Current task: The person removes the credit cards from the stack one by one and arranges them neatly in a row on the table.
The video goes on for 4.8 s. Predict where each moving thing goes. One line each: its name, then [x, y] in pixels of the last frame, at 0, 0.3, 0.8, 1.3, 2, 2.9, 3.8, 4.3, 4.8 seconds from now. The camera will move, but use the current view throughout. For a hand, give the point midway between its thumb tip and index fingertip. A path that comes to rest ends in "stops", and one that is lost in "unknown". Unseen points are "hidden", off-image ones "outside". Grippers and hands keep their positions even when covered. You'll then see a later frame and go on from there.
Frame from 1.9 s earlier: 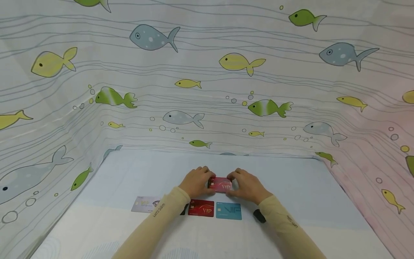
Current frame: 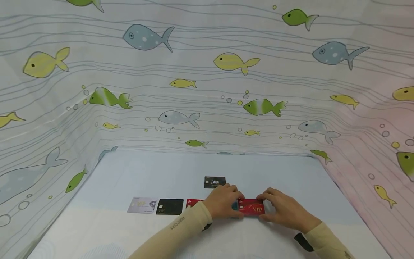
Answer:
left hand: [241, 209] [241, 210] [241, 211] [241, 209] [208, 183] stops
right hand: [255, 211] [256, 212] [256, 213] [256, 214] [252, 204] [223, 186] [219, 185] stops

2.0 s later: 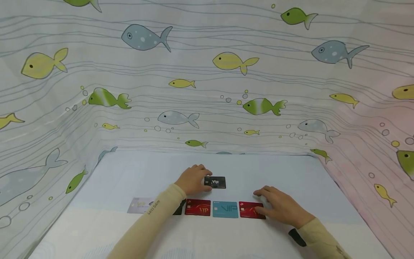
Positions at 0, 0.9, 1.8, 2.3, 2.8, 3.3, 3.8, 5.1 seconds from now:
black VIP card with white lettering: [215, 182] [215, 182] [215, 182] [215, 182] [216, 182] [221, 183] [233, 187] [276, 208]
left hand: [208, 183] [203, 183] [204, 183] [203, 183] [205, 183] [211, 185] [223, 188] [266, 210]
right hand: [251, 204] [222, 186] [219, 185] [218, 185] [218, 185] [224, 186] [236, 189] [279, 211]

